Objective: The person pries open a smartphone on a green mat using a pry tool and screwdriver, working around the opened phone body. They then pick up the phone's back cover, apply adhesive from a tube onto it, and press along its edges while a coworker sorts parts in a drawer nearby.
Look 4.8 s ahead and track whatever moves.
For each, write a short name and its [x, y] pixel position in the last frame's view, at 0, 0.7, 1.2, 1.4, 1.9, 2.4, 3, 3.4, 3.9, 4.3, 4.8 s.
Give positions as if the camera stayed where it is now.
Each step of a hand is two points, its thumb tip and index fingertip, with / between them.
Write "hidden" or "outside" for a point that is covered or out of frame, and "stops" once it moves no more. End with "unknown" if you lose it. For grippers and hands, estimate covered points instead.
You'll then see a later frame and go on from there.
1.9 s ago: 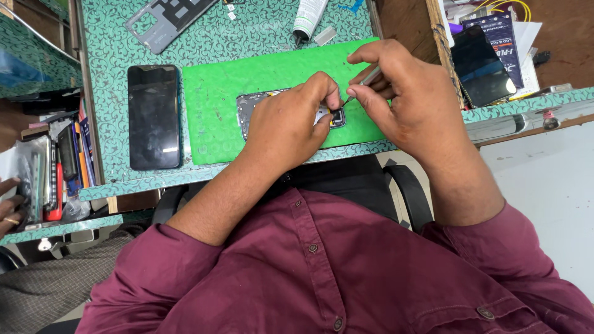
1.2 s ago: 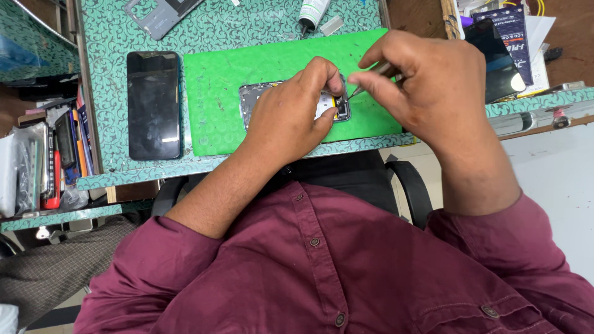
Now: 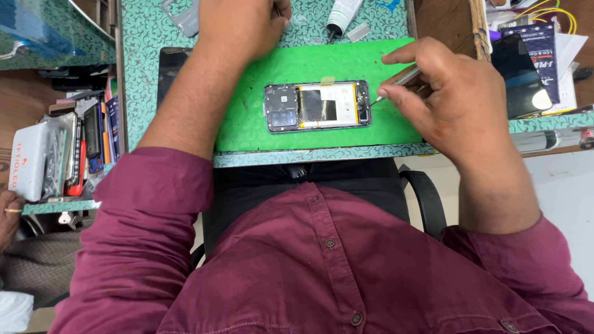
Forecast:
silver precision screwdriver: [399, 83] [431, 87] [421, 78] [422, 75] [435, 70] [438, 68] [442, 64] [445, 63] [428, 82] [422, 86] [418, 85]
left hand: [282, 22]/[281, 16] [325, 53]/[323, 43] [352, 101]/[357, 44] [352, 102]/[351, 39] [362, 94]/[355, 30] [367, 88]/[357, 22] [371, 80]/[358, 12] [372, 83]/[364, 16] [369, 98]/[362, 97] [360, 107]/[369, 92] [352, 106]/[367, 85]
right hand: [386, 93]/[392, 56] [413, 90]/[444, 48] [433, 85]/[423, 79] [436, 80]/[424, 75] [447, 78]/[433, 71] [447, 73]/[443, 62] [456, 70]/[442, 68] [457, 66]/[443, 68] [420, 90]/[431, 63] [409, 92]/[435, 61] [403, 91]/[421, 60]

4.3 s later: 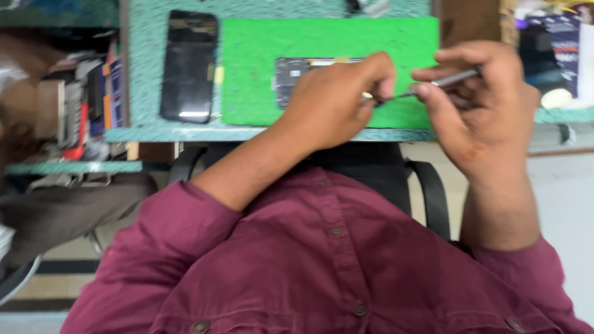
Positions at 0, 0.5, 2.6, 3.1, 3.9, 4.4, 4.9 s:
silver precision screwdriver: [440, 83] [437, 82] [425, 74] [451, 67] [456, 69] [429, 12] outside
right hand: [425, 89]/[458, 57] [419, 86]/[443, 54] [405, 90]/[409, 32] [430, 74]/[467, 14] [438, 76]/[475, 18] [405, 25]/[406, 0] outside

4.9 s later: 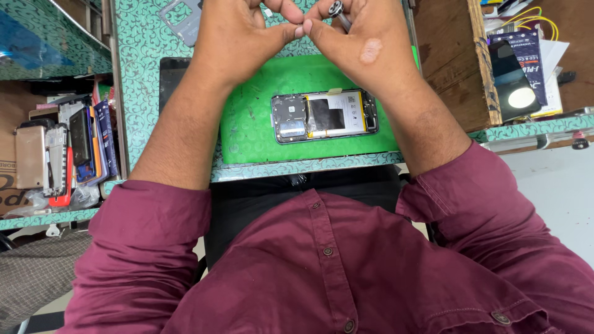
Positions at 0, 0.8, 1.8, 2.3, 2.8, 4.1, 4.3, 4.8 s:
silver precision screwdriver: [342, 19] [339, 14] [355, 24] [401, 38] [393, 22] [373, 32] [387, 20] [389, 11]
left hand: [303, 29]/[294, 11] [309, 31]/[298, 16] [302, 37]/[281, 9] [309, 31]/[292, 8] [312, 31]/[290, 4] [312, 41]/[294, 14] [313, 36]/[297, 12] [318, 24]/[316, 17]
right hand: [310, 26]/[312, 25] [324, 30]/[325, 25] [341, 33]/[334, 33] outside/[382, 14] [384, 18]/[372, 22] [344, 44]/[360, 13] [356, 30]/outside [376, 15]/outside

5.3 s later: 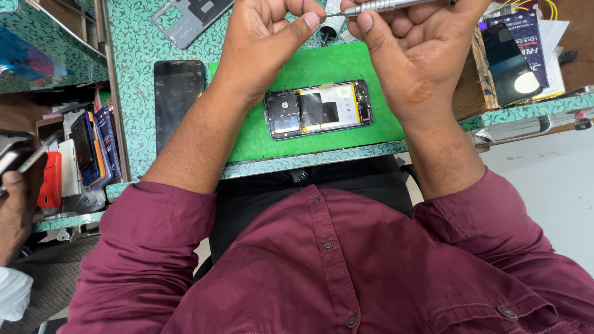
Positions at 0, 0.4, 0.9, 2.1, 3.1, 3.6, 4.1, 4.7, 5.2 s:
silver precision screwdriver: [390, 5] [385, 10] [391, 10] [389, 25] [407, 83] [402, 85] [398, 93] [390, 101] [399, 97]
left hand: [316, 18]/[316, 13] [322, 27]/[323, 18] [321, 34]/[310, 4] [316, 35]/outside [321, 77]/[329, 37] [320, 86]/[327, 45] [321, 86]/[329, 45] [322, 86]/[330, 45] [322, 94]/[334, 50]
right hand: [367, 17]/outside [362, 32]/outside [365, 27]/outside [369, 40]/outside [386, 96]/[439, 36] [382, 98]/[434, 36] [376, 106]/[424, 45] [371, 113]/[388, 76] [384, 106]/[389, 81]

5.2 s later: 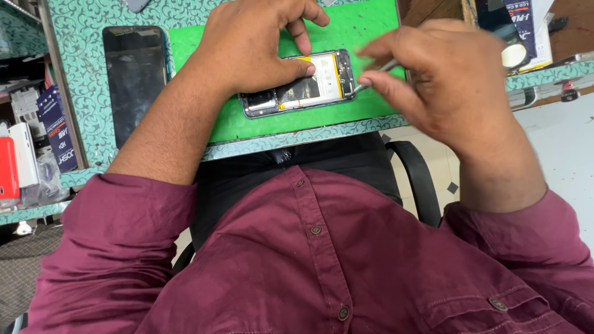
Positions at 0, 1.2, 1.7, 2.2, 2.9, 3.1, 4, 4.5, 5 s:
silver precision screwdriver: [382, 71] [397, 68] [401, 52] [388, 56] [400, 31] stops
gray phone back cover: [135, 4] [135, 4] outside outside outside outside outside outside outside
left hand: [305, 71]/[317, 22] [287, 5]/outside outside outside outside outside outside outside outside
right hand: [368, 81]/[372, 55] [389, 87]/[385, 45] [395, 55]/[401, 4] [381, 34]/outside [435, 271]/[405, 264] [388, 28]/[378, 18] outside outside outside

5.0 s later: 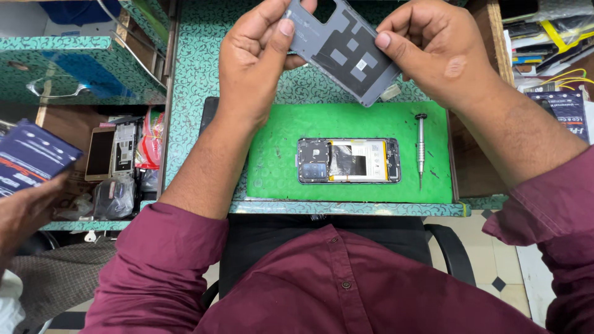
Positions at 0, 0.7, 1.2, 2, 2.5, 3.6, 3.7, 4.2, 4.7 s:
gray phone back cover: [344, 48] [365, 67] [386, 61] [359, 51] [353, 45] [356, 60] [358, 63] [366, 57] [364, 52]
left hand: [291, 29]/[294, 1] [319, 27]/[316, 26] [296, 5]/[279, 15] [333, 35]/outside [333, 46]/outside [343, 36]/[343, 24] [345, 36]/[348, 26] [342, 45]/[355, 13] [345, 41]/[337, 31]
right hand: [381, 43]/[381, 42] [377, 80]/[338, 31] [405, 17]/[355, 35] [370, 65]/[358, 53] [368, 63]/[361, 45] [364, 81]/[353, 63] [364, 79]/[352, 59] [367, 73]/[356, 43] [365, 74]/[357, 49]

